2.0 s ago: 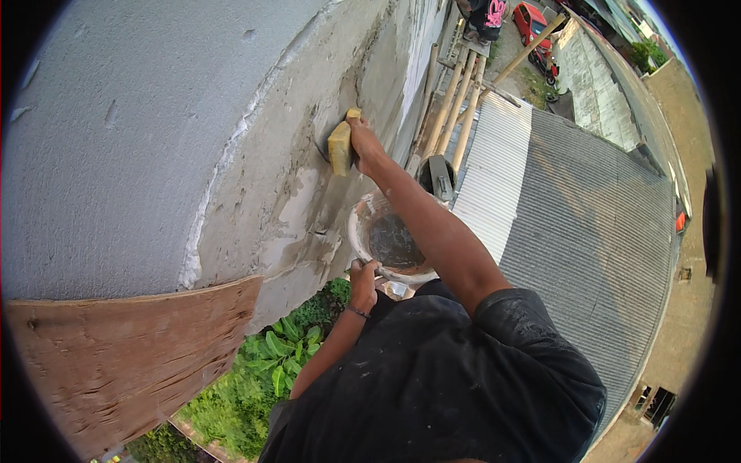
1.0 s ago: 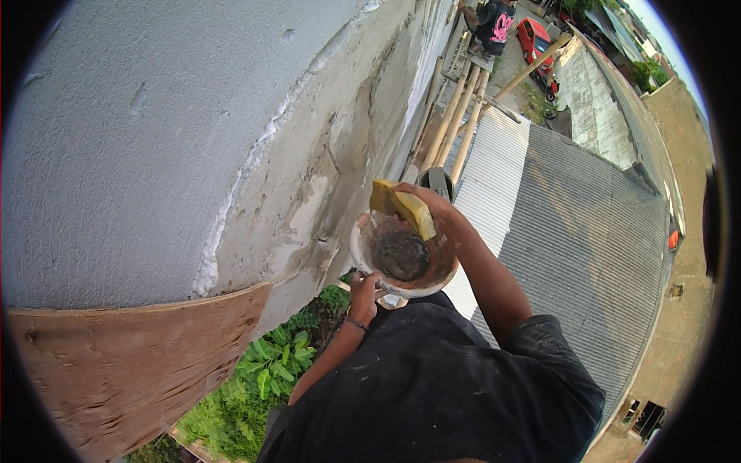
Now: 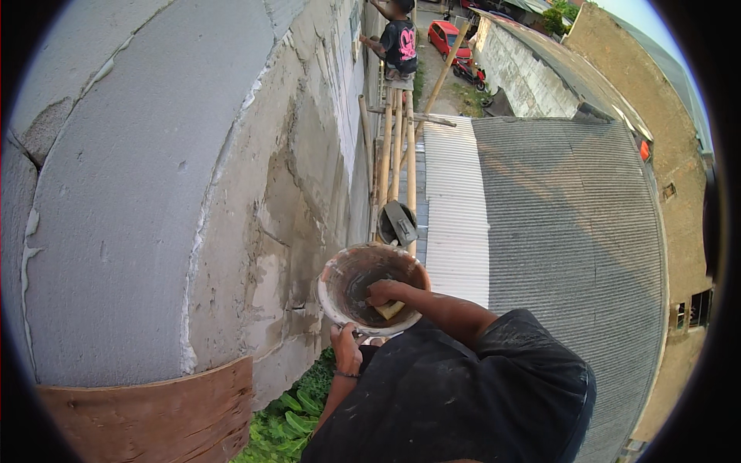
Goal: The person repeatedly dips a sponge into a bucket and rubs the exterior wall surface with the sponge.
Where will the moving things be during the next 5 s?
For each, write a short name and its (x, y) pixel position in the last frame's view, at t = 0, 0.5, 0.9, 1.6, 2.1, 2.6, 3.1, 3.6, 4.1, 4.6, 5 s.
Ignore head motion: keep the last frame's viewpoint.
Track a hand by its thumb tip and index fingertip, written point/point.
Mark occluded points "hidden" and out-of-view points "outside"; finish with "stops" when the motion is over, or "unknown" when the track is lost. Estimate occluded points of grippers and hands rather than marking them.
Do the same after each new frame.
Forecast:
yellow sponge: (388, 307) (276, 236) (374, 292) (310, 250) (348, 268) (407, 297) (281, 278) (391, 283) (377, 281) (305, 292) (416, 303)
left hand: (353, 325)/(348, 319) (350, 325)/(346, 322) (350, 326)/(346, 322) (348, 326)/(344, 319) (348, 328)/(343, 323) (368, 320)/(362, 319) (374, 320)/(368, 320) (367, 318)/(362, 317) stops
right hand: (368, 301)/(370, 294) (272, 202)/(277, 190) (352, 285)/(345, 276) (299, 225)/(294, 218) (332, 257)/(325, 245) (389, 295)/(387, 288) (264, 256)/(266, 228) (375, 280)/(366, 267) (361, 269)/(355, 268) (289, 278)/(280, 261) (394, 300)/(391, 291)

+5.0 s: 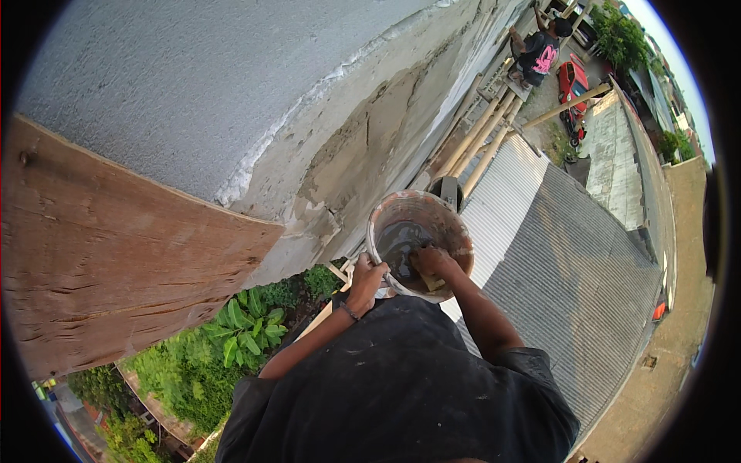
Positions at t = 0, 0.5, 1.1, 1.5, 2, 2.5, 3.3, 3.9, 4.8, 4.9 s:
yellow sponge: (431, 277) (433, 132) (417, 267) (426, 198) (439, 121) (422, 264) (461, 94) (419, 254) (415, 269) (417, 275)
cement-stained orange bucket: (420, 245) (413, 237) (414, 239) (409, 233) (406, 235) (423, 232) (401, 240) (409, 238) (408, 239) (414, 239)
left hand: (387, 266)/(381, 261) (376, 259)/(372, 249) (375, 259)/(372, 248) (372, 254)/(370, 246) (371, 258)/(367, 248) (381, 250)/(380, 238) (364, 263)/(360, 247) (370, 262)/(366, 252) stops
right hand: (415, 261)/(416, 251) (438, 105)/(426, 97) (403, 253)/(398, 246) (419, 183)/(407, 172) (440, 101)/(433, 92) (406, 254)/(403, 248) (464, 73)/(458, 65) (400, 248)/(393, 243) (401, 251)/(397, 243) (401, 262)/(400, 258)

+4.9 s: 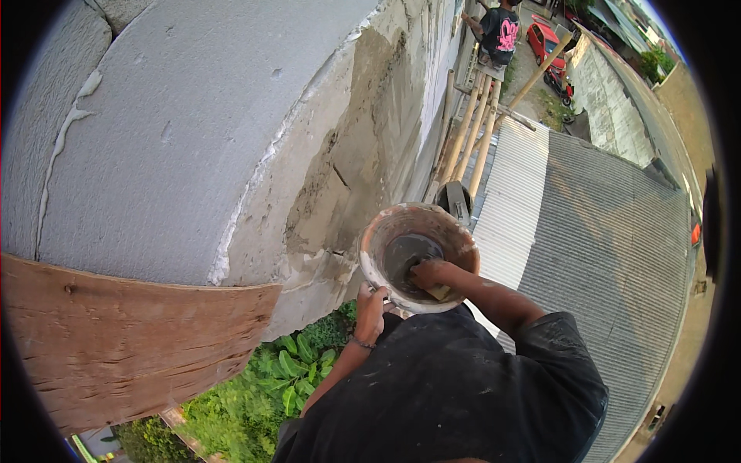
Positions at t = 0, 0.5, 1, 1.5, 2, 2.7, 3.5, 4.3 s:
yellow sponge: (435, 289) (310, 185) (428, 282) (338, 283) (311, 272) (351, 286) (303, 266) (321, 265)
cement-stained orange bucket: (419, 258) (409, 267) (416, 260) (394, 277) (379, 294) (389, 287) (380, 290) (387, 286)
left hand: (385, 287)/(381, 281) (384, 292)/(380, 287) (386, 291)/(381, 284) (371, 317)/(366, 307) (362, 338)/(355, 329) (375, 331)/(370, 322) (366, 337)/(363, 328) (363, 332)/(359, 323)
right hand: (417, 281)/(416, 277) (306, 171)/(317, 129) (412, 278)/(406, 269) (372, 300)/(345, 295) (343, 294)/(319, 289) (383, 297)/(362, 298) (332, 275)/(309, 275) (361, 286)/(334, 285)

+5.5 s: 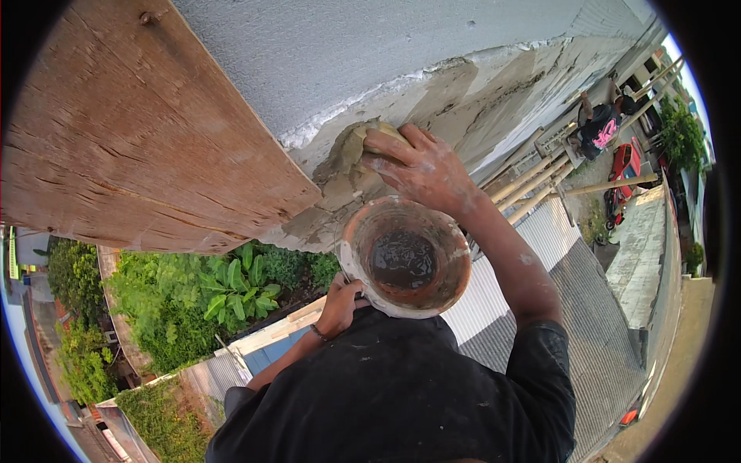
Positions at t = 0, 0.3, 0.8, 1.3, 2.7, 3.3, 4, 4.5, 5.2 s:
yellow sponge: (373, 146) (391, 240) (347, 240) (342, 216) (317, 234) (435, 278) (338, 220) (346, 214) (425, 269)
cement-stained orange bucket: (404, 256) (395, 258) (391, 258) (385, 262) (401, 262) (416, 259) stops
left hand: (361, 284)/(361, 274) (358, 286)/(357, 277) (357, 289)/(356, 283) (356, 292)/(355, 285) (365, 284)/(366, 280) (378, 283)/(376, 273) (386, 277)/(382, 273) (383, 280)/(380, 274) (379, 275)/(379, 268)
right hand: (391, 186)/(367, 162) (411, 262)/(397, 245) (373, 263)/(354, 250) (363, 239)/(337, 227) (325, 250)/(306, 241) (419, 274)/(416, 264) (345, 235)/(324, 226) (364, 234)/(352, 222) (417, 267)/(418, 252)

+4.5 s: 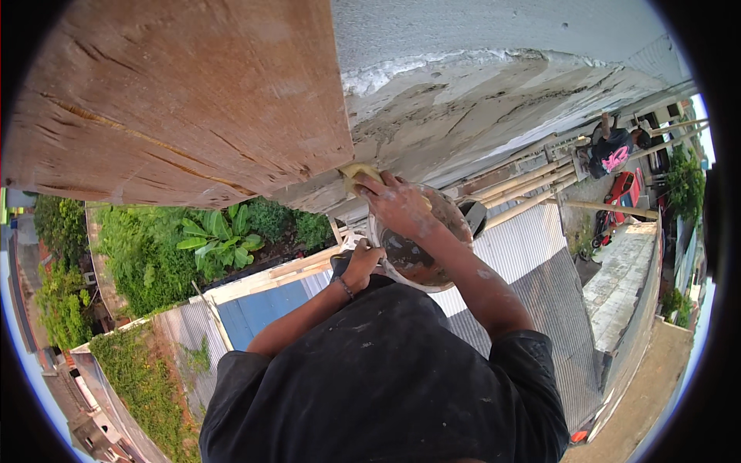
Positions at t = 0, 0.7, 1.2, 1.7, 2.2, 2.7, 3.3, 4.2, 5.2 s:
yellow sponge: (360, 178) (430, 249) (366, 172) (426, 270) (438, 122) (486, 123) (416, 260) (488, 130) (565, 119)
cement-stained orange bucket: (419, 238) (423, 237) (410, 238) (428, 243) (421, 239) (411, 237) (430, 245) (421, 236) (434, 236)
left hand: (382, 252)/(379, 245) (379, 247)/(380, 239) (369, 250)/(371, 240) (384, 248)/(384, 240) (376, 243)/(379, 231) (366, 246)/(369, 236) (386, 242)/(389, 229) (380, 239)/(383, 230) (390, 234)/(393, 225)
right hand: (375, 203)/(365, 187) (422, 246)/(425, 230) (368, 198)/(363, 182) (418, 258)/(418, 253) (423, 146)/(439, 105) (479, 121)/(493, 104) (408, 248)/(414, 235) (479, 127)/(491, 109) (573, 108)/(584, 95)

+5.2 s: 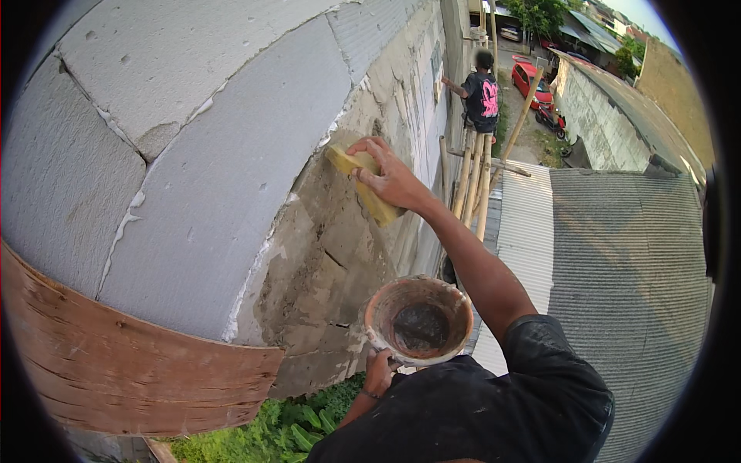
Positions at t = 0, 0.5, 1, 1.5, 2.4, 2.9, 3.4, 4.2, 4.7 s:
yellow sponge: (364, 185) (420, 322) (398, 243) (382, 164) (395, 137) (399, 104) (405, 233) (433, 291) (443, 314)
cement-stained orange bucket: (419, 321) (414, 325) (413, 317) (413, 329) (412, 327) (409, 336) (411, 330) (436, 342) (435, 323)
left hand: (389, 351)/(387, 343) (386, 356)/(384, 349) (385, 351)/(382, 342) (387, 361)/(385, 353) (385, 359)/(382, 352) (384, 369)/(381, 362) (387, 364)/(383, 355) (408, 356)/(401, 352) (402, 363)/(386, 340)
right hand: (356, 174)/(355, 152) (401, 324)/(400, 316) (388, 236)/(379, 224) (370, 150)/(371, 141) (384, 118)/(382, 112) (399, 81)/(400, 82) (393, 220)/(388, 217) (418, 319)/(420, 307) (427, 352)/(433, 346)

